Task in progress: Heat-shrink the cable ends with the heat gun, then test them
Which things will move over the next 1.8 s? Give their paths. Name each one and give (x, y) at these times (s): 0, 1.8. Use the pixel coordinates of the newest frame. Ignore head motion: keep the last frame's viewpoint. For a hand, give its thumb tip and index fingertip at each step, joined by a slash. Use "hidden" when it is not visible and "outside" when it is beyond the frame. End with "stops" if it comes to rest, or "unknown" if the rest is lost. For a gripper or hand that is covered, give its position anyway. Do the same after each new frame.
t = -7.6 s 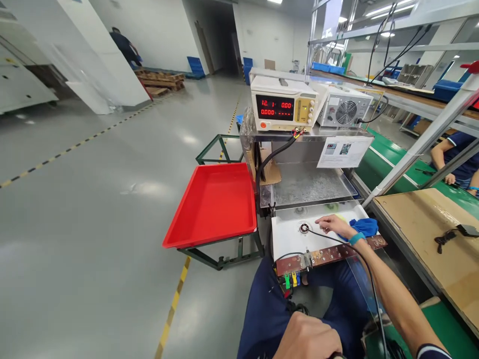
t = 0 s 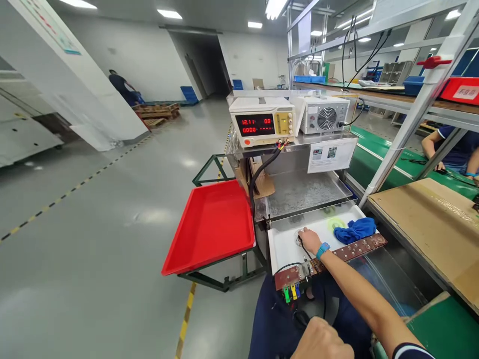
black cable with round connector head: (308, 294) (315, 280)
left hand: outside (308, 281)/(321, 293)

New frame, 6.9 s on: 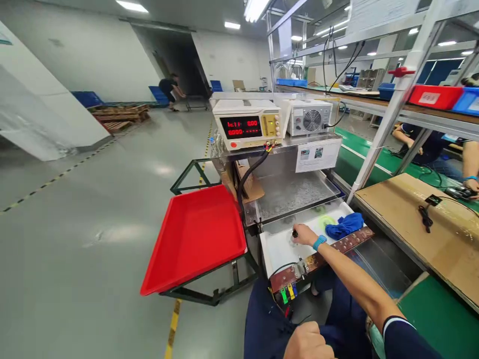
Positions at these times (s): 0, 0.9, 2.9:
black cable with round connector head: (301, 294) (316, 293) outside
left hand: (334, 352)/outside outside/(338, 355) outside
right hand: (296, 239)/(295, 230) (301, 248)/(312, 258) outside

